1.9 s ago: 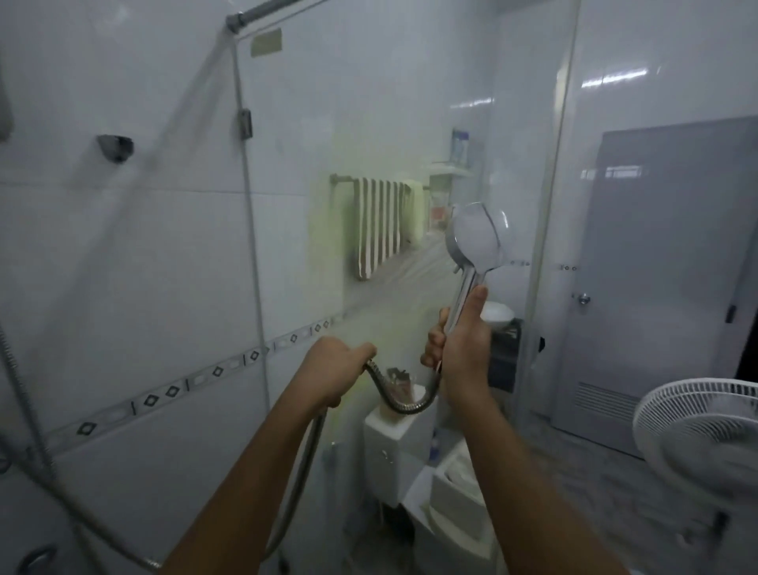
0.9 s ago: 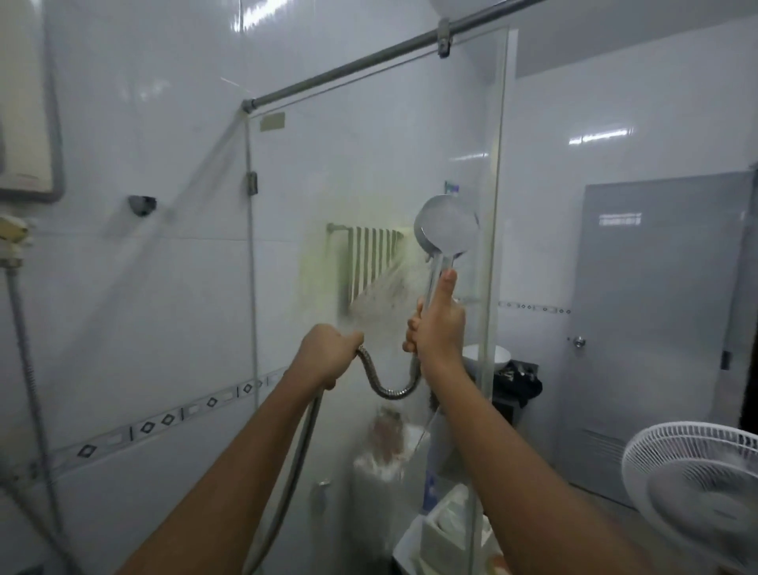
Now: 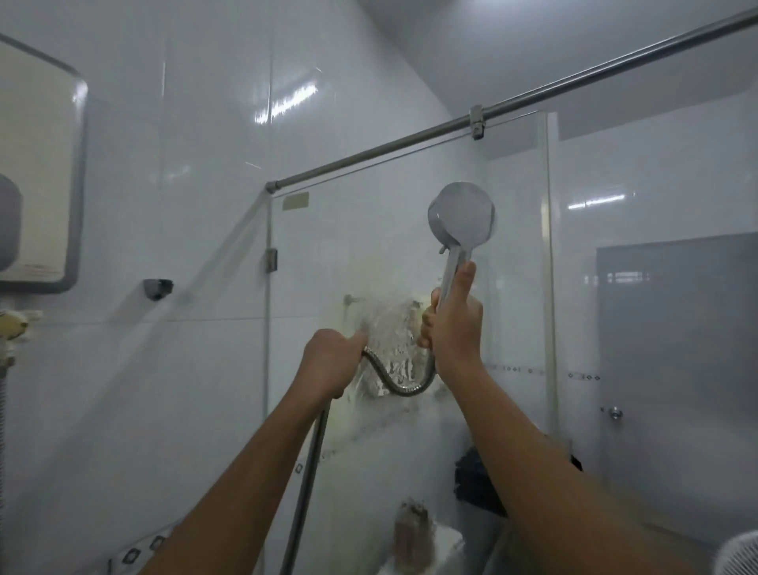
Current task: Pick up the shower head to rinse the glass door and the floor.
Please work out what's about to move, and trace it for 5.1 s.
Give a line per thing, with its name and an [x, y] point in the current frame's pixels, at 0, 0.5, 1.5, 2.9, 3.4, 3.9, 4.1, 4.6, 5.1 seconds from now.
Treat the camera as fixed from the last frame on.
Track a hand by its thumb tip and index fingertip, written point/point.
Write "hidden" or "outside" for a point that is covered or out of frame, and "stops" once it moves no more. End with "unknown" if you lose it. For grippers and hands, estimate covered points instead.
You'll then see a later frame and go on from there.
chrome handheld shower head: [461, 230] [457, 168] [543, 173] [497, 497] [405, 364] [410, 185] [414, 233] [435, 496] outside
flexible metal shower hose: [370, 356] [354, 296] [424, 300] outside [321, 500] [286, 316] [301, 358] outside outside
left hand: [356, 338]/[349, 358] [341, 282]/[341, 301] [405, 280]/[407, 307] outside [310, 476]/[305, 504] [267, 304]/[278, 327] [285, 344]/[290, 368] outside outside
right hand: [469, 263]/[437, 305] [461, 202]/[427, 244] [553, 204]/[505, 243] [515, 540]/outside [418, 403]/[389, 446] [411, 225]/[375, 263] [417, 268]/[386, 307] [443, 541]/outside outside

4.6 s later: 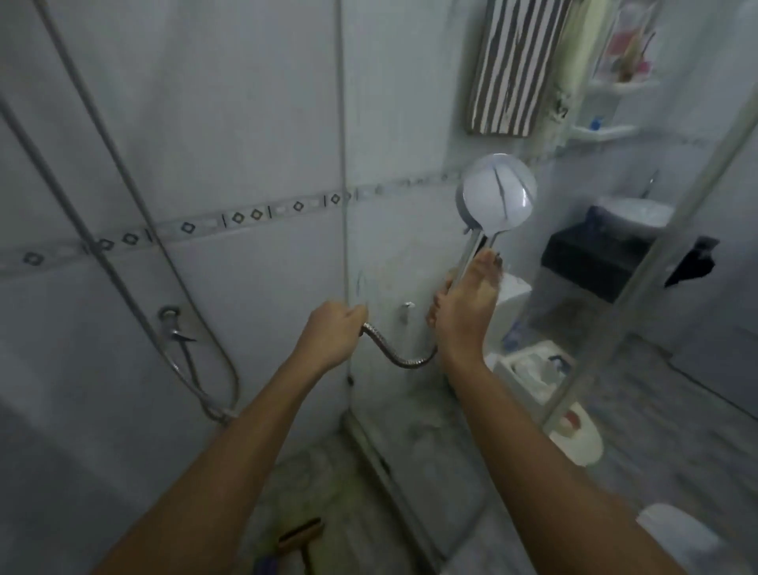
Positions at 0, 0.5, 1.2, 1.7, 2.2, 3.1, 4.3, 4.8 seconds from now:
chrome handheld shower head: [494, 205] [465, 392] [454, 394] [446, 462] [422, 531] outside outside outside
flexible metal shower hose: [368, 331] [372, 499] [363, 501] outside outside outside outside outside
left hand: [358, 313]/[353, 335] [365, 473]/[358, 504] [350, 478]/[343, 509] [339, 550]/outside outside outside outside outside
right hand: [487, 250]/[449, 285] [463, 424]/[436, 454] [455, 428]/[422, 449] [444, 492]/[417, 520] [420, 565]/outside outside outside outside

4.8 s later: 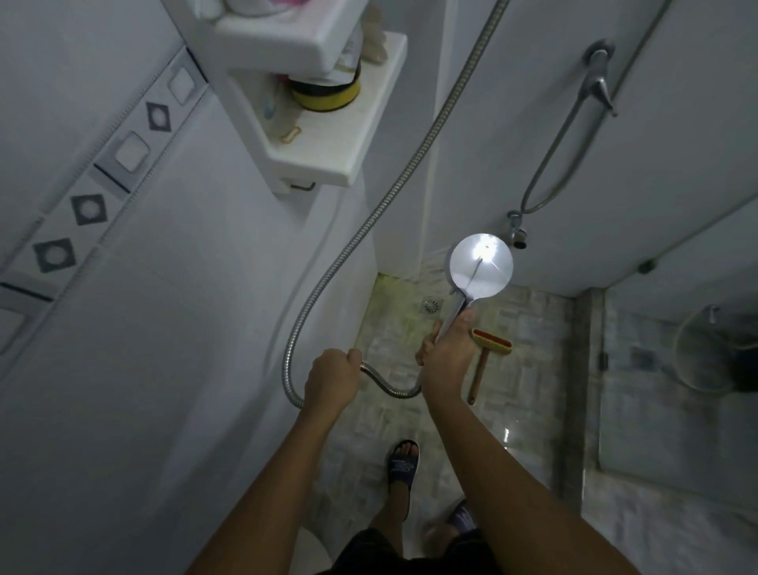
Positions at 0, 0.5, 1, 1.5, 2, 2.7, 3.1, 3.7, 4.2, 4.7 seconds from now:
chrome handheld shower head: [477, 275] [484, 266] [549, 316] [646, 362] [688, 369] [694, 375] [671, 366] [604, 323] [535, 247] [500, 228]
flexible metal shower hose: [366, 369] [372, 354] [417, 375] [472, 390] [491, 388] [492, 390] [483, 389] [448, 369] [404, 326] [378, 320]
left hand: [350, 350]/[347, 379] [360, 333]/[357, 363] [408, 351]/[404, 381] [465, 365]/[449, 391] [489, 364]/[471, 382] [491, 365]/[469, 380] [484, 364]/[462, 378] [441, 346]/[433, 366] [394, 306]/[386, 334] [366, 300]/[359, 330]
right hand: [467, 307]/[434, 329] [473, 297]/[438, 317] [531, 344]/[491, 359] [618, 386]/[559, 389] [655, 397]/[591, 396] [668, 400]/[591, 400] [647, 395]/[579, 396] [582, 351]/[530, 360] [521, 281]/[483, 300] [490, 258]/[453, 280]

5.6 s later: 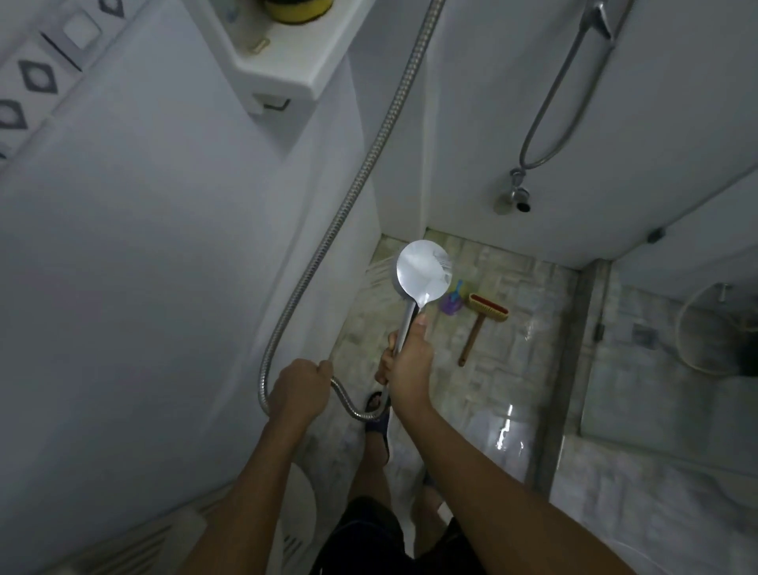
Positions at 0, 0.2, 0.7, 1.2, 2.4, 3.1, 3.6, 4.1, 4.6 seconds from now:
chrome handheld shower head: [422, 281] [416, 311] [459, 344] [562, 384] [750, 349] [596, 265] [505, 198] [479, 188] [431, 168]
flexible metal shower hose: [336, 385] [336, 415] [369, 427] [437, 432] [516, 377] [416, 339] [361, 294] [356, 286] [316, 277]
left hand: [321, 359]/[318, 394] [322, 386]/[316, 419] [362, 396]/[352, 423] [437, 406]/[420, 426] [513, 351]/[500, 377] [405, 316]/[397, 344] [352, 271]/[342, 299] [349, 263]/[337, 290] [304, 251]/[297, 281]
right hand: [422, 312]/[389, 347] [417, 344]/[386, 380] [454, 374]/[418, 403] [550, 413]/[502, 430] [732, 388]/[640, 380] [571, 304]/[514, 318] [480, 232]/[437, 267] [460, 223]/[421, 255] [417, 210]/[380, 234]

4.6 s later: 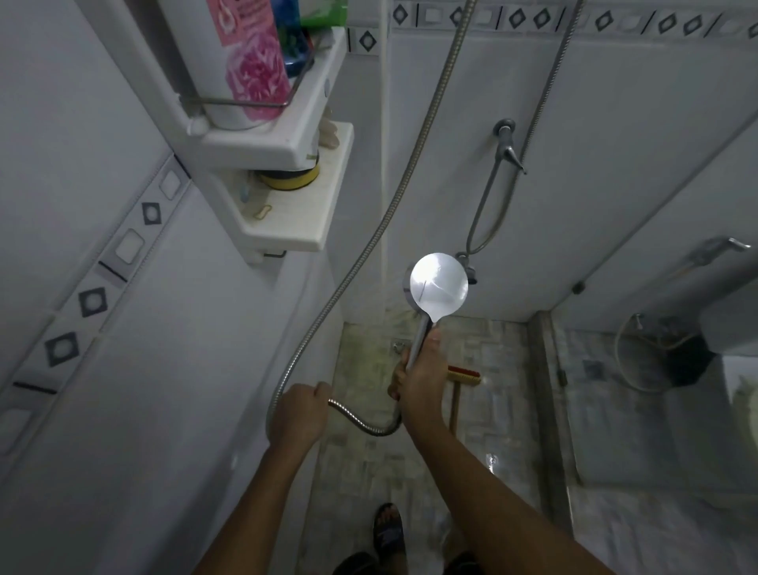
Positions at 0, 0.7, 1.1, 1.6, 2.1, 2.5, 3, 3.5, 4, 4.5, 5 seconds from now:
chrome handheld shower head: [437, 294] [429, 302] [522, 261] [638, 280] outside outside [757, 441] [674, 462] [565, 477] [483, 491] [489, 453]
flexible metal shower hose: [334, 404] [335, 415] [375, 366] [434, 364] [518, 397] [575, 458] [562, 500] [518, 545] outside outside outside
left hand: [318, 381]/[314, 413] [319, 390]/[315, 419] [356, 342]/[354, 369] [420, 340]/[411, 361] [505, 372]/[500, 402] [569, 429]/[551, 448] [546, 468]/[546, 503] [497, 515]/[505, 554] [435, 558]/outside outside outside
right hand: [433, 331]/[403, 358] [429, 332]/[402, 368] [510, 298]/[466, 321] [618, 317]/[553, 332] outside/[680, 381] outside/[737, 458] [752, 476]/[690, 489] [667, 498]/[622, 517] [568, 516]/[535, 554] [500, 538]/outside [506, 496]/[483, 549]

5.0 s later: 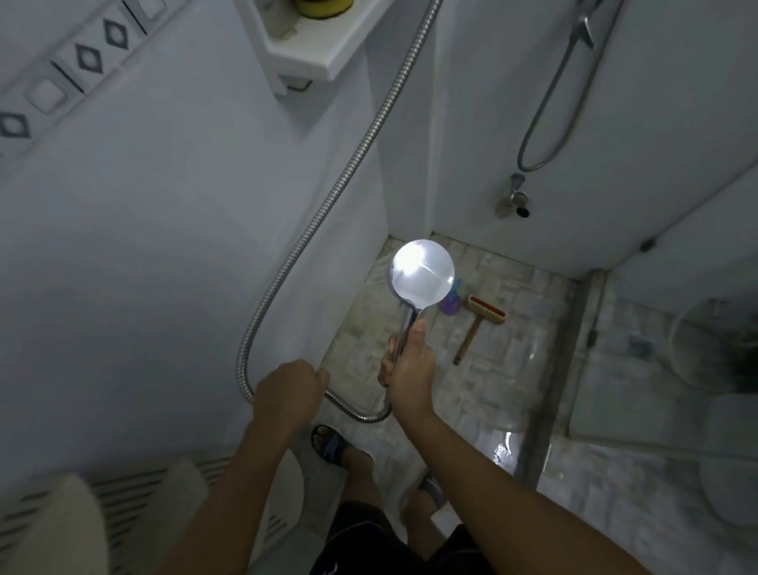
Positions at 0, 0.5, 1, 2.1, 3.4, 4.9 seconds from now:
chrome handheld shower head: [420, 282] [432, 280] [466, 274] [446, 212] [648, 287] [573, 133]
flexible metal shower hose: [332, 395] [344, 397] [371, 389] [355, 364] [431, 349] [409, 205]
left hand: [316, 364]/[305, 396] [330, 367]/[318, 399] [356, 359]/[345, 392] [337, 341]/[326, 375] [422, 322]/[407, 347] [409, 179]/[390, 198]
right hand: [422, 317]/[390, 355] [434, 316]/[404, 348] [464, 315]/[434, 343] [443, 253]/[413, 286] [613, 316]/[549, 324] [545, 162]/[493, 182]

